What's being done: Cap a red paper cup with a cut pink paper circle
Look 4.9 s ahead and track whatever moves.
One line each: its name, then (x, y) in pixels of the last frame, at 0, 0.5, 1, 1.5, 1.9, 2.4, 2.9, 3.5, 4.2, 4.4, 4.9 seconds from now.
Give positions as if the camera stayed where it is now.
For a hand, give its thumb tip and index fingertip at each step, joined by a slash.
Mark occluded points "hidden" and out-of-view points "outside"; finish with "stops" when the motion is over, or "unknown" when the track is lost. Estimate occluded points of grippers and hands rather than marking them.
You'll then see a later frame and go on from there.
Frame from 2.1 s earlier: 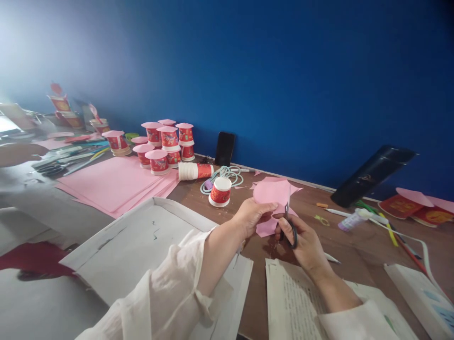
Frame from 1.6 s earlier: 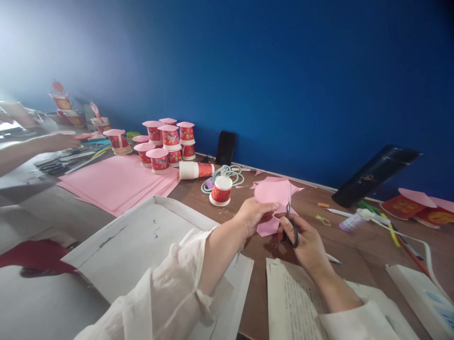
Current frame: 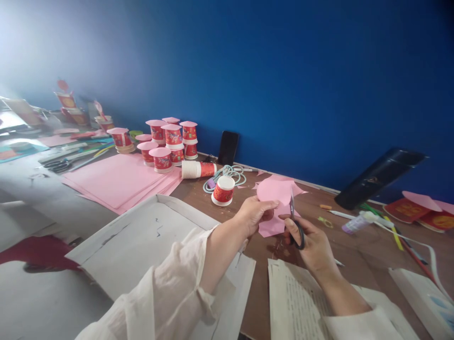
left hand: (283, 202)/(275, 202) (279, 199)/(272, 202) (275, 199)/(269, 202) (272, 196)/(266, 199) (273, 194)/(267, 198) (276, 197)/(270, 200) (274, 196)/(269, 196) (276, 197)/(270, 198) (275, 196)/(269, 198) (274, 196)/(269, 197) (271, 194)/(265, 195)

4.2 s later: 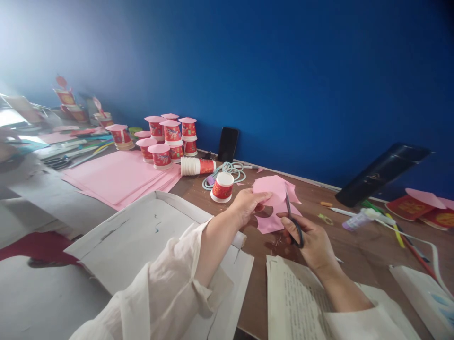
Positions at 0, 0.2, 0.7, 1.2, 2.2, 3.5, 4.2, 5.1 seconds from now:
left hand: (274, 193)/(268, 194) (273, 193)/(268, 194) (271, 191)/(265, 192) (270, 189)/(264, 192) (268, 190)/(264, 196) (266, 188)/(262, 193) (271, 192)/(265, 197) (273, 194)/(268, 199)

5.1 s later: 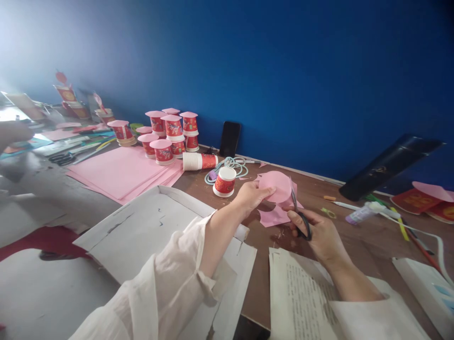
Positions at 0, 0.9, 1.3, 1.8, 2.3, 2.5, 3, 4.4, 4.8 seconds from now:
black-handled scissors: (297, 210) (297, 210) (296, 210) (293, 209) (297, 209) (296, 208) (296, 208) (295, 208) (313, 206)
right hand: (286, 212)/(282, 213) (285, 214)/(285, 214) (285, 214)/(283, 211) (283, 212)/(280, 211) (285, 211)/(286, 220) (287, 209)/(291, 226) (285, 210)/(289, 223) (284, 211)/(287, 222) (301, 204)/(297, 205)

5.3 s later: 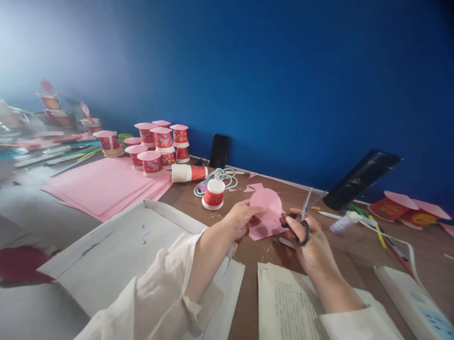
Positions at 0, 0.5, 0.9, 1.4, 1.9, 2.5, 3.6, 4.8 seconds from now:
black-handled scissors: (303, 218) (289, 218) (286, 218) (284, 219) (282, 221) stops
left hand: (270, 209)/(264, 204) (266, 202)/(263, 200) stops
right hand: (287, 216)/(290, 210) (281, 221)/(278, 231) (280, 223)/(274, 225) (276, 224)/(271, 232) (274, 223)/(269, 220) (272, 223)/(270, 219) stops

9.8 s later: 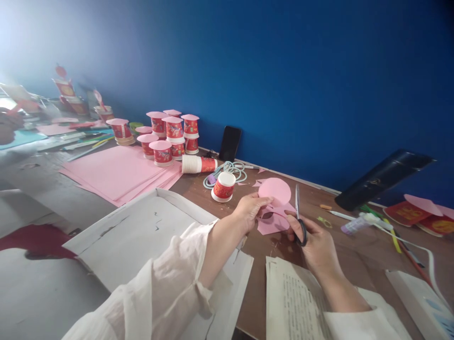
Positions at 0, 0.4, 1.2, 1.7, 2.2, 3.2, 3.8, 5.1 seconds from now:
black-handled scissors: (298, 216) (300, 216) (295, 216) (298, 215) (290, 217) (292, 216) (284, 220) (278, 218)
pink paper circle: (275, 193) (273, 189) (275, 192) (271, 188) (271, 189) (274, 191) (273, 181) (280, 188)
left hand: (277, 198)/(271, 200) (276, 196)/(268, 196) (280, 198)/(270, 198) (276, 196)/(270, 194) (276, 197)/(270, 196) (279, 198)/(270, 199) (273, 189)/(267, 192) (279, 194)/(269, 200)
right hand: (287, 217)/(285, 214) (290, 216)/(286, 213) (284, 217)/(281, 214) (288, 217)/(285, 213) (279, 220)/(277, 215) (281, 218)/(279, 214) (277, 222)/(269, 217) (268, 218)/(263, 221)

